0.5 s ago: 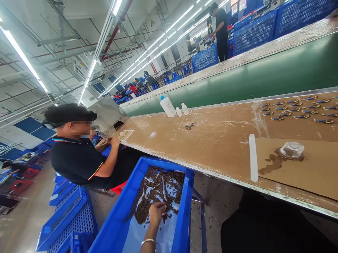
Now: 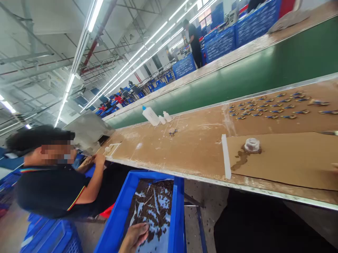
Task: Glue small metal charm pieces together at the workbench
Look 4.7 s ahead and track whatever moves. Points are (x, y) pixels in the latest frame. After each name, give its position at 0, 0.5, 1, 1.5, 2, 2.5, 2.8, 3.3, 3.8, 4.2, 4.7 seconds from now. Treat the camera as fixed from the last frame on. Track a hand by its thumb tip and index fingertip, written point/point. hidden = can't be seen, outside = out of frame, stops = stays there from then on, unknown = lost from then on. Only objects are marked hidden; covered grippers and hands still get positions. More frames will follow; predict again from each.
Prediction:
bunch of tiny brown metal pieces: hidden (170, 146) (195, 137) (200, 137) stops

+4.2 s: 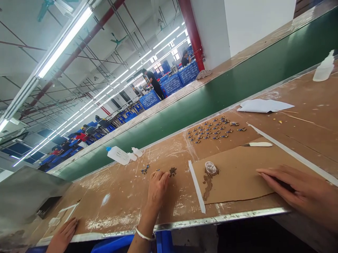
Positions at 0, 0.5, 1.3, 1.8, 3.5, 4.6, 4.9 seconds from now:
small dark and gold charm: hidden hidden hidden hidden (194, 162) (205, 159) (206, 159)
left hand: (168, 177)/(172, 177) (167, 192)/(173, 183) unknown
right hand: (268, 178)/(259, 172) (269, 177)/(259, 172) (267, 178)/(259, 173) (266, 177)/(258, 171) (272, 172)/(261, 170) stops

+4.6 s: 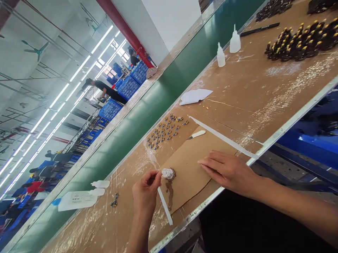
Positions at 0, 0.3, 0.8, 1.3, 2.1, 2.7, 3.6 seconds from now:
small dark and gold charm: (160, 173) (161, 172) (161, 172) (161, 172) (144, 215) (151, 215) (152, 213)
left hand: (161, 174)/(161, 177) (161, 173)/(161, 177) (162, 173)/(162, 178) (164, 173)/(163, 177) (139, 218)/(139, 214) (149, 214)/(150, 218) (151, 210)/(151, 215)

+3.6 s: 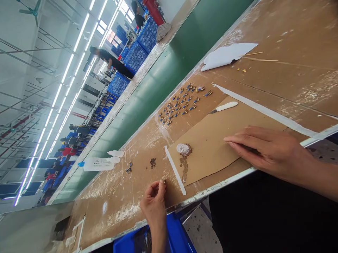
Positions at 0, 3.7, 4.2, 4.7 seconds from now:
small dark and gold charm: (164, 182) (213, 242) (214, 238) (166, 184)
right hand: (235, 145)/(226, 143) (224, 237)/(214, 233) (225, 240)/(219, 238) (224, 171)/(214, 170)

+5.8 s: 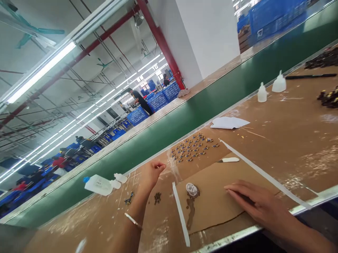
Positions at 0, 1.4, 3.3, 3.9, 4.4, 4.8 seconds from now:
small dark and gold charm: hidden hidden (129, 200) (141, 208) (172, 201) (175, 196)
left hand: (166, 167)/(165, 171) (166, 227)/(170, 225) (130, 199)/(128, 200) (138, 210)/(138, 207) (171, 203)/(168, 199) (174, 195)/(171, 195)

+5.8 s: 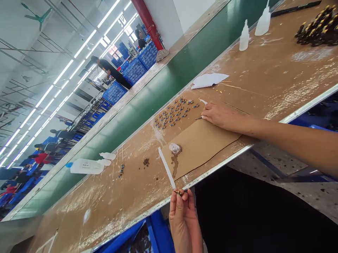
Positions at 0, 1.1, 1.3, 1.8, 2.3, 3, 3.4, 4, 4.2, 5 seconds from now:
small white-handled knife: (203, 117) (192, 201) (191, 203) (191, 206) (191, 207) (189, 183) (189, 188) (189, 194) (189, 195) (187, 195)
small dark and gold charm: (180, 193) (187, 198) (187, 201) (186, 204) (185, 204) (185, 187) (186, 191) (185, 193) (185, 194) (182, 193)
left hand: (179, 196)/(175, 192) (185, 204)/(181, 197) (186, 208)/(180, 201) (186, 210)/(181, 202) (180, 208)/(177, 204) (182, 193)/(178, 190) (186, 194)/(181, 191) (185, 197)/(181, 194) (185, 198)/(180, 195) (180, 201)/(175, 197)
right hand: (203, 116)/(206, 121) (194, 199)/(198, 204) (195, 201)/(198, 205) (195, 205)/(198, 207) (194, 204)/(199, 208) (191, 182)/(192, 188) (191, 187)/(195, 193) (193, 194)/(197, 196) (193, 194)/(196, 197) (190, 190)/(197, 194)

